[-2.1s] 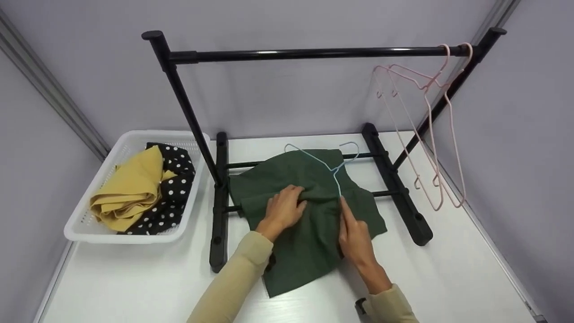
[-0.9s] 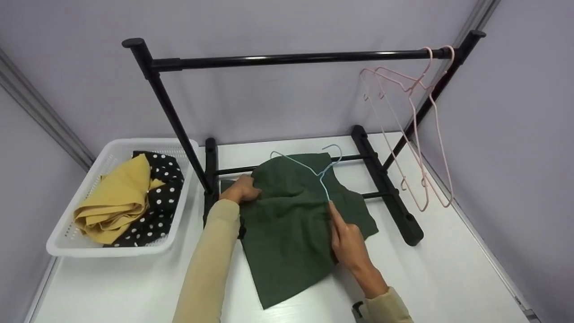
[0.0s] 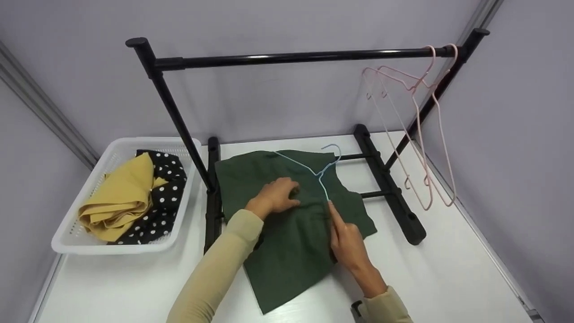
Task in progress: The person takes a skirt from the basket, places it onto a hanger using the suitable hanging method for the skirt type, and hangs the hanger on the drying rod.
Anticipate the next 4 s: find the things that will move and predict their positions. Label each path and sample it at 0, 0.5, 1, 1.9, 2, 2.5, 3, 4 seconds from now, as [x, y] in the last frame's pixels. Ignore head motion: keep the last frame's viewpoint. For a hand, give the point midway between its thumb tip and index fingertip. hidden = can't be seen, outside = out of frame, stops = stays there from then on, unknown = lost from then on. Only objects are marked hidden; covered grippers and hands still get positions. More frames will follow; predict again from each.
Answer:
dark green skirt: [291, 219] [295, 214] [291, 211] [297, 217] [297, 218] [298, 218] [311, 203] hidden
light blue hanger: [317, 177] [313, 177] [311, 177] [305, 177] [304, 176] [309, 174] [330, 141] hidden
left hand: [298, 193] [310, 197] [313, 263] [310, 222] [305, 213] [299, 207] [273, 160] unknown
right hand: [330, 210] [325, 212] [324, 211] [323, 215] [323, 216] [332, 211] [364, 191] unknown

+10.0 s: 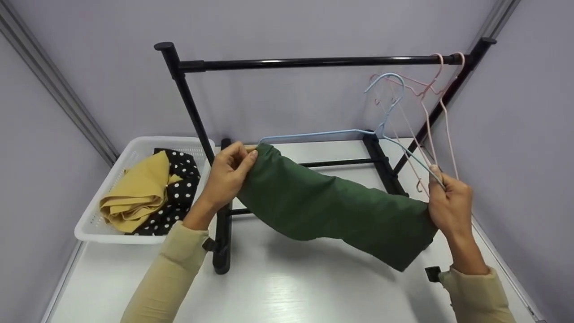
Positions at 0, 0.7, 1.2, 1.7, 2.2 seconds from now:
dark green skirt: [336, 207] [337, 214] [337, 214] [353, 210] hidden
light blue hanger: [378, 135] [361, 139] [354, 139] [370, 135] hidden
left hand: [253, 158] [270, 155] [261, 153] [268, 154] unknown
right hand: [435, 182] [419, 184] [422, 193] [444, 194] unknown

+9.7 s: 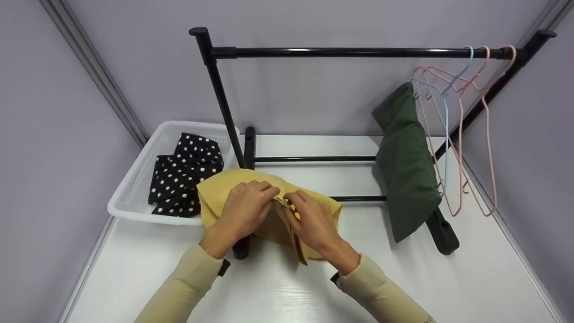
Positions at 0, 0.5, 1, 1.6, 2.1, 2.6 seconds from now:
mustard yellow skirt: [268, 210] [279, 211] [289, 216] [297, 218] [314, 212] hidden
left hand: [276, 195] [265, 197] [260, 179] [304, 185] [258, 196] unknown
right hand: [284, 203] [305, 201] [319, 198] [314, 184] [345, 173] unknown

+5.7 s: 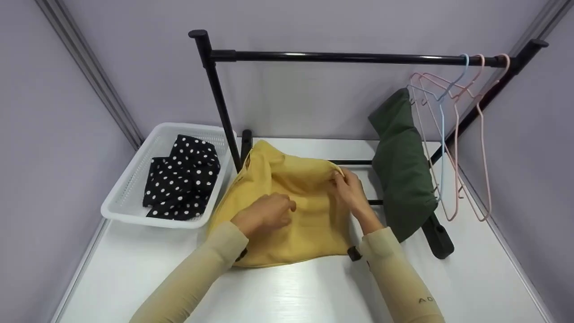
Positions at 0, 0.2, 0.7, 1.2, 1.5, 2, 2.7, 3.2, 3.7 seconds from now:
mustard yellow skirt: [287, 206] [283, 202] [286, 200] [290, 193] [292, 193] [296, 189] [296, 206] stops
left hand: [291, 213] [286, 245] [285, 244] [291, 228] [287, 237] [240, 221] [231, 255] [232, 228] [238, 232]
right hand: [332, 169] [334, 154] [329, 169] [311, 240] [325, 222] [338, 216] [334, 242] [336, 244] [330, 248]

